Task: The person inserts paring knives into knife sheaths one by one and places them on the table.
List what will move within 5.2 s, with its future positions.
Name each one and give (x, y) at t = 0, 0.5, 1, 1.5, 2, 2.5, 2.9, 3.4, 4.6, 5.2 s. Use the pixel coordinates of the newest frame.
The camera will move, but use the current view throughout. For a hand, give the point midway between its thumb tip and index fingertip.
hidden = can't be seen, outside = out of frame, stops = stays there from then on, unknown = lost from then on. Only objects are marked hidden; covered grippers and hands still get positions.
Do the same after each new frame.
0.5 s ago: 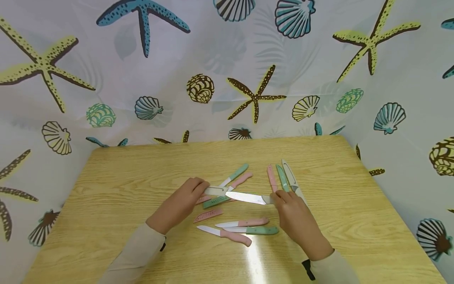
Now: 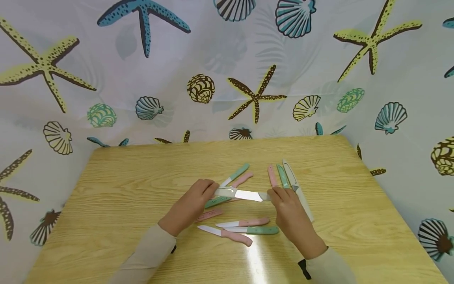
cream-handled paring knife: (262, 196) (257, 198) (253, 202) (252, 206) (291, 185) (313, 189) (309, 191) stops
cream knife sheath: (222, 192) (226, 196) (231, 200) (231, 201) (273, 169) (302, 169) (299, 173) stops
green knife sheath: (210, 190) (210, 190) (210, 190) (210, 190) (210, 190) (210, 190) (210, 190) (210, 190) (211, 191) (202, 182)
left hand: (219, 192) (224, 198) (226, 199) (226, 200) (205, 180) (212, 185) (211, 186) (212, 185) (209, 188) (199, 181)
right hand: (272, 196) (266, 199) (262, 201) (259, 205) (296, 191) (317, 199) (311, 200) (309, 190) (282, 196) (251, 182)

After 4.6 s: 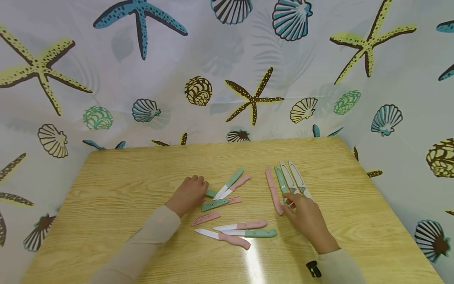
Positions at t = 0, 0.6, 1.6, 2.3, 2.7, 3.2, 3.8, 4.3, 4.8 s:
green-handled paring knife: (228, 185) (228, 185) (226, 186) (226, 183) (224, 179) (242, 187) (241, 190) (234, 193) (232, 196)
green knife sheath: (209, 193) (199, 184) (193, 191) (195, 192) (196, 192) (198, 189) (204, 190) (213, 195) (218, 198)
left hand: (207, 191) (197, 183) (192, 192) (193, 193) (193, 193) (195, 190) (200, 190) (209, 195) (213, 196)
right hand: (280, 199) (249, 184) (230, 180) (230, 181) (230, 179) (247, 187) (247, 189) (241, 192) (239, 193)

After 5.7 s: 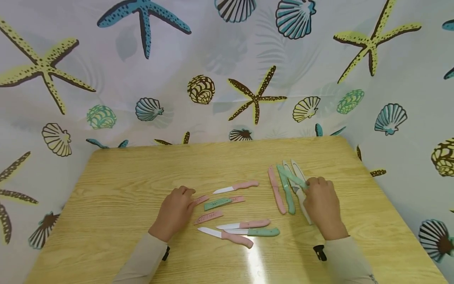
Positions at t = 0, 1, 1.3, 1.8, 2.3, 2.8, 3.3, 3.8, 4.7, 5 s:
green-handled paring knife: (302, 184) (317, 187) stops
green knife sheath: (287, 174) (310, 175) stops
pink knife sheath: (199, 201) (199, 201) (199, 201) (199, 201) (196, 200) (195, 191) (197, 191) (199, 193) (203, 194) (203, 193)
right hand: (303, 186) (316, 193) (316, 190) (281, 179) (260, 185) (247, 182) (243, 183) (240, 186) (243, 184) (246, 188)

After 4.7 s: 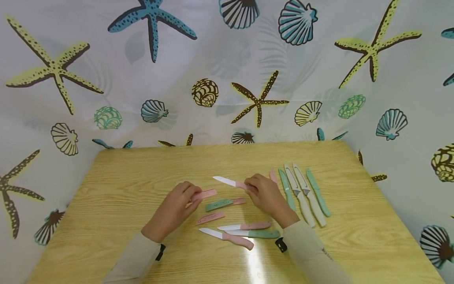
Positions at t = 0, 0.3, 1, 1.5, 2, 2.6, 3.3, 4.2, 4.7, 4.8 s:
pink-handled paring knife: (239, 185) (241, 190) (240, 195) (236, 201) (273, 185) (326, 191) stops
pink knife sheath: (205, 194) (205, 193) (206, 196) (220, 203) (259, 178) (318, 178) stops
pink knife sheath: (211, 218) (211, 218) (211, 218) (211, 218) (211, 218) (211, 218) (211, 218) (213, 215) (212, 200) (214, 198)
left hand: (204, 195) (204, 195) (206, 196) (213, 201) (214, 195) (212, 201) (213, 208) (213, 213) (212, 200) (212, 197)
right hand: (245, 185) (248, 190) (247, 194) (237, 200) (280, 188) (328, 198) (321, 191) (280, 206) (252, 227) (247, 230)

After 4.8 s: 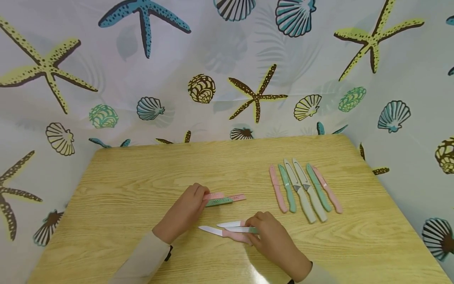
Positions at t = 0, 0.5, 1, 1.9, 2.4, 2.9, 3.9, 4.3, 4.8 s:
pink-handled paring knife: (226, 234) (226, 233) (225, 239) (254, 210) (253, 211) (243, 212) (257, 206) (328, 177) (336, 186)
pink knife sheath: (212, 196) (215, 197) (213, 199) (211, 199) (214, 202) (223, 209) (239, 201) (315, 162) (326, 174)
left hand: (211, 195) (214, 195) (211, 197) (209, 196) (213, 199) (222, 205) (229, 196) (224, 194) (221, 196)
right hand: (247, 227) (237, 235) (239, 237) (265, 213) (263, 215) (254, 214) (267, 207) (329, 185) (340, 195)

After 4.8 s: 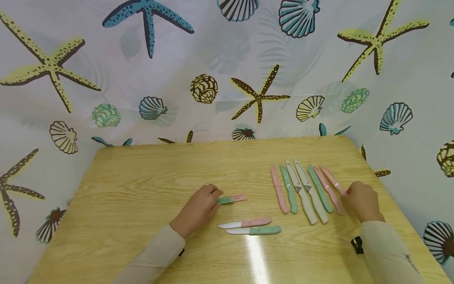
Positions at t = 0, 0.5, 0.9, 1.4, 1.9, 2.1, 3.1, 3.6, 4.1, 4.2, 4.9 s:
green-handled paring knife: (253, 230) (253, 230) (253, 230) (253, 230) (253, 230) (254, 231) (251, 226) (249, 221) (247, 218) stops
green knife sheath: (221, 201) (221, 201) (221, 201) (223, 200) (224, 200) (224, 201) (224, 184) (232, 182) (232, 182) (231, 182) (226, 178)
left hand: (223, 196) (222, 198) (222, 198) (223, 199) (222, 200) (223, 199) (224, 184) (232, 183) (231, 181) (230, 181) (227, 178)
right hand: (342, 196) (340, 196) (338, 192) (292, 209) (268, 232) (264, 231) (260, 231) (258, 227) (253, 224) (253, 223) (249, 221)

